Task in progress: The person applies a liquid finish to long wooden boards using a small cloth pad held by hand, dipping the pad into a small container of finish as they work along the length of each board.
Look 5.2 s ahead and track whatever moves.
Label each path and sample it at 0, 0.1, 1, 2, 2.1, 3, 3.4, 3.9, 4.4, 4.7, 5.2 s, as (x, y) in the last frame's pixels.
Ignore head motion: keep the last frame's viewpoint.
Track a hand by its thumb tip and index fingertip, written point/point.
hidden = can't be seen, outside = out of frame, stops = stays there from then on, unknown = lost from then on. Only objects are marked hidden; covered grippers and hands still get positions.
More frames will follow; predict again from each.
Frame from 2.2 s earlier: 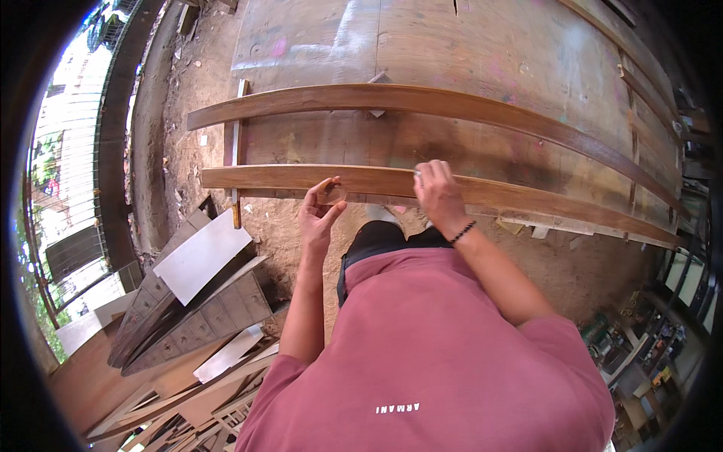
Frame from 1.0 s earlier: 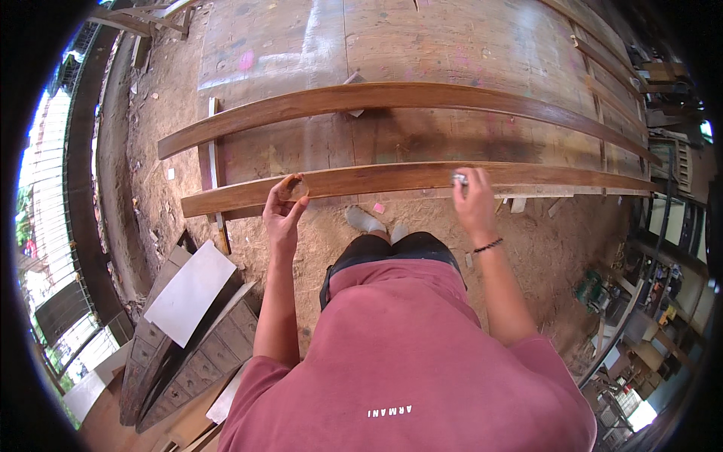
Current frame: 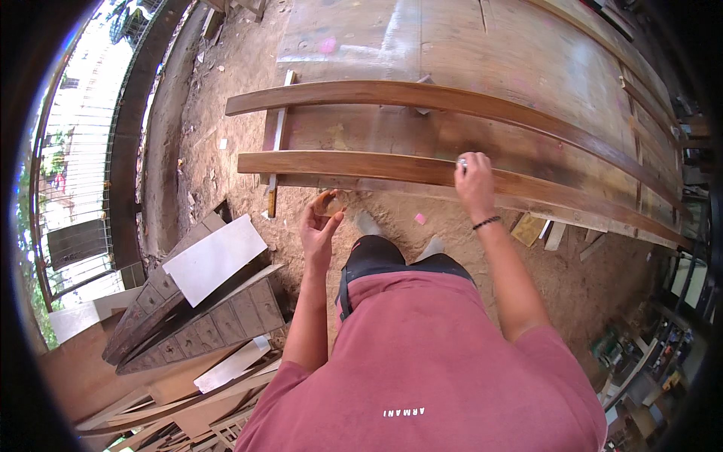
small clear plastic cup: (331, 205) (319, 198) (278, 171) (264, 177) (267, 175) (328, 158) (291, 161) (258, 164) (246, 172) (238, 172) (227, 178)
small grey cloth pad: (462, 164) (426, 162) (344, 185) (396, 179) (354, 176) (431, 174) (448, 180) (415, 167) (302, 165) (329, 173) (301, 149)
left hand: (340, 214)/(327, 194) (328, 207)/(316, 186) (285, 179)/(277, 159) (270, 184)/(262, 166) (274, 181)/(266, 164) (335, 170)/(332, 144) (297, 175)/(297, 150) (261, 178)/(262, 155) (248, 183)/(249, 163) (240, 182)/(241, 164) (231, 187)/(230, 170)
right hand: (462, 165)/(464, 160) (425, 163)/(427, 158) (347, 189)/(348, 180) (393, 182)/(395, 179) (361, 181)/(364, 180) (436, 184)/(434, 177) (449, 186)/(448, 178) (408, 169)/(409, 164) (304, 171)/(304, 166) (329, 176)/(330, 172) (299, 149)/(301, 146)

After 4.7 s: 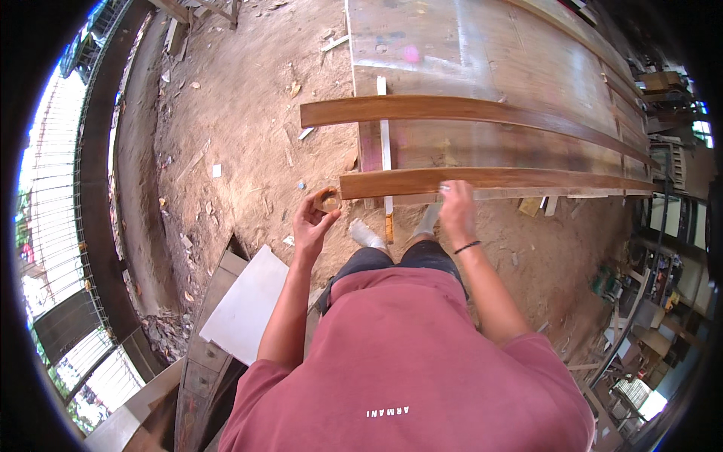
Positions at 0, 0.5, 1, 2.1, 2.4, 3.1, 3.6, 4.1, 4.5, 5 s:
small clear plastic cup: (328, 201) (308, 210) (337, 192) (373, 181) (376, 180) (382, 179) (381, 179) (380, 178) (390, 175) (399, 176)
small grey cloth pad: (444, 189) (410, 167) (417, 155) (437, 183) (437, 183) (439, 183) (439, 183) (439, 182) (441, 184) (448, 183)
left hand: (338, 212)/(326, 190) (321, 220)/(307, 200) (344, 205)/(332, 181) (376, 190)/(375, 165) (377, 189)/(379, 165) (382, 189)/(385, 163) (384, 190)/(385, 163) (382, 188)/(384, 162) (391, 190)/(393, 162) (399, 188)/(401, 161)
right hand: (445, 192)/(444, 188) (409, 167)/(409, 163) (413, 156)/(416, 148) (439, 186)/(442, 180) (438, 187)/(441, 180) (439, 187)/(442, 180) (439, 187)/(442, 180) (440, 187)/(442, 180) (441, 188)/(443, 180) (448, 187)/(450, 180)

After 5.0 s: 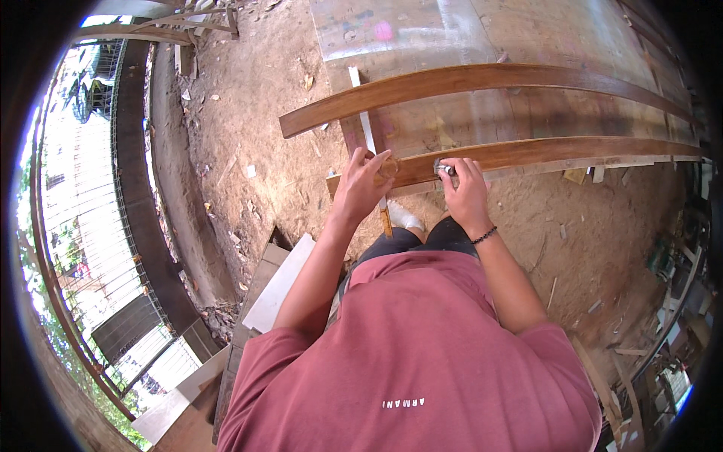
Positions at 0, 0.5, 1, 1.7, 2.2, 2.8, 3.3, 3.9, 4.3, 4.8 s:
small clear plastic cup: (387, 167) (389, 168) (396, 171) (332, 184) (309, 203) (306, 210) (311, 204) (313, 207) (312, 214) (316, 204)
small grey cloth pad: (444, 168) (444, 168) (447, 167) (408, 174) (359, 177) (324, 186) (348, 175) (345, 188) (410, 168) (360, 195)
left hand: (390, 180)/(388, 151) (394, 180)/(390, 152) (403, 183)/(396, 157) (343, 192)/(328, 173) (305, 206)/(313, 198) (303, 213)/(311, 205) (307, 207)/(314, 199) (309, 211)/(317, 202) (309, 217)/(316, 207) (311, 207)/(320, 198)
right hand: (444, 172)/(446, 164) (444, 172)/(446, 163) (448, 171)/(450, 162) (406, 181)/(407, 171) (361, 182)/(359, 173) (329, 187)/(328, 181) (352, 177)/(352, 171) (347, 192)/(347, 185) (402, 175)/(402, 167) (366, 197)/(366, 188)

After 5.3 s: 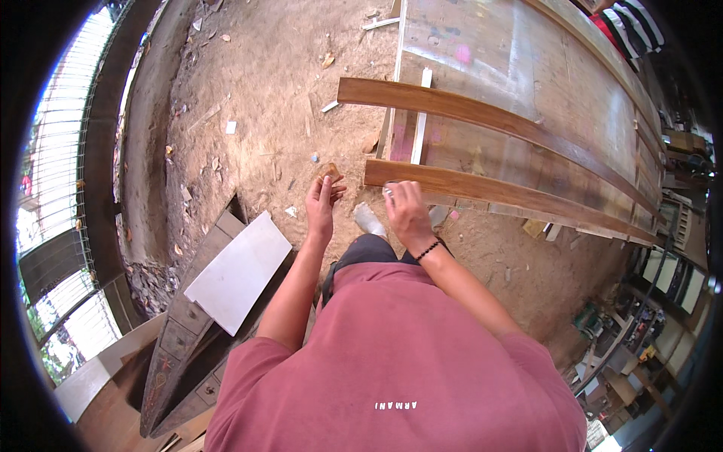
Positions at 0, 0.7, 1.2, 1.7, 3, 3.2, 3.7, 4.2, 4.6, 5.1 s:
small clear plastic cup: (329, 175) (321, 182) (313, 194) (328, 173) (509, 192) (528, 197) (545, 200) (552, 198) (552, 199) (584, 219)
small grey cloth pad: (389, 189) (351, 178) (392, 169) (495, 199) (573, 207) (530, 209) (544, 208) (576, 201) (596, 219) (593, 216)
left hand: (325, 178)/(332, 174) (316, 185)/(325, 179) (306, 190)/(313, 184) (319, 176)/(326, 166) (509, 194)/(507, 185) (527, 201)/(526, 192) (547, 203)/(544, 197) (555, 201)/(553, 194) (554, 200)/(551, 194) (587, 223)/(582, 214)
right hand: (393, 197)/(396, 189) (357, 179)/(359, 174) (394, 173)/(397, 170) (484, 196)/(488, 193) (568, 209)/(569, 209) (535, 211)/(535, 211) (544, 213)/(545, 214) (573, 205)/(574, 206) (591, 217)/(594, 216) (592, 219)/(593, 219)

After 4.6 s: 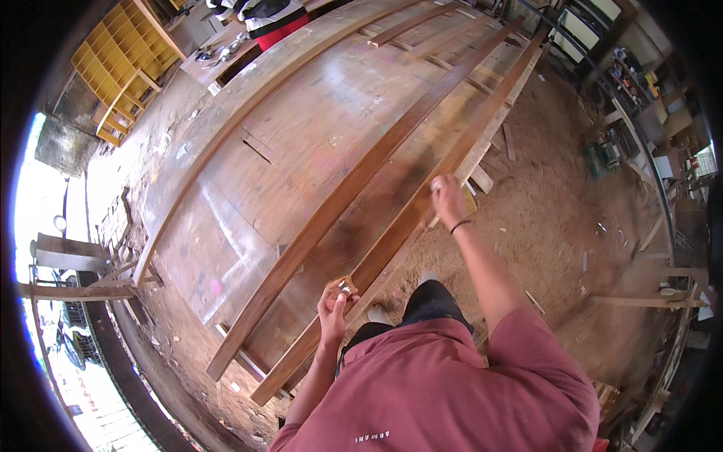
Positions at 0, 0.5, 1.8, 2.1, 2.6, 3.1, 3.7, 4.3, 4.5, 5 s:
small clear plastic cup: (343, 288) (401, 235) (428, 130) (441, 134) (481, 124) (490, 106) (500, 107) (516, 108) (521, 109) (566, 111)
small grey cloth pad: (436, 184) (427, 191) (446, 138) hidden hidden hidden (536, 98) (542, 108) (546, 109) (578, 107)
left hand: (340, 294)/(343, 281) (402, 240)/(399, 231) (427, 132)/(423, 125) (440, 134)/(435, 132) (486, 123)/(475, 123) (497, 107)/(481, 104) (507, 109)/(494, 102) (525, 116)/(514, 106) (529, 116)/(519, 107) (572, 116)/(563, 109)
right hand: (429, 193)/(431, 186) (429, 196)/(431, 193) (448, 141)/(448, 144) (453, 147)/(453, 149) (478, 121)/(478, 122) (488, 117)/(486, 117) (536, 99)/(532, 98) (549, 107)/(546, 107) (553, 108)/(549, 108) (582, 106)/(580, 107)

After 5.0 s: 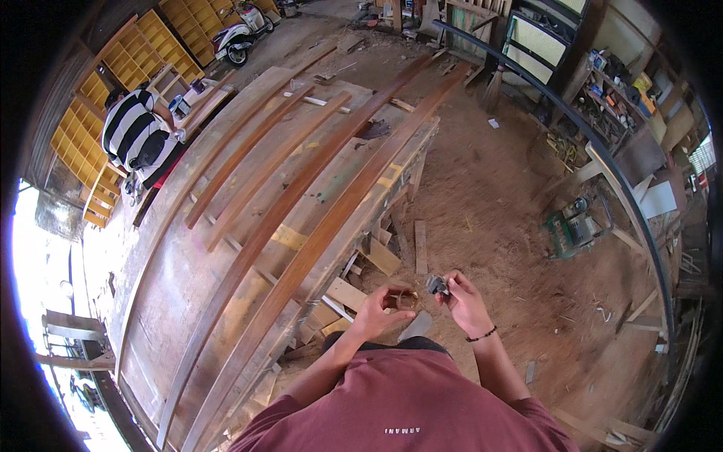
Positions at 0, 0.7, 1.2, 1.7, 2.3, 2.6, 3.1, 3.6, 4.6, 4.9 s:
small clear plastic cup: (406, 301) (497, 240) (480, 150) (459, 106) (443, 97) (437, 96) (433, 93) (435, 91) stops
small grey cloth pad: (437, 286) (545, 260) (516, 134) (492, 100) (449, 85) (452, 84) (456, 82) (461, 79) hidden hidden
left hand: (411, 314)/(406, 290) (498, 252)/(500, 236) (483, 157)/(479, 148) (465, 109)/(458, 104) (454, 96)/(438, 98) (447, 94)/(429, 98) (443, 92)/(426, 95) (446, 89)/(429, 92) stops
right hand: (450, 280)/(445, 283) (553, 261)/(548, 255) (527, 131)/(524, 129) (498, 98)/(496, 98) (449, 87)/(448, 85) (440, 108)/(438, 106) (445, 99)/(444, 97) (457, 84)/(457, 84) (446, 104)/(445, 102) (452, 94)/(452, 92)

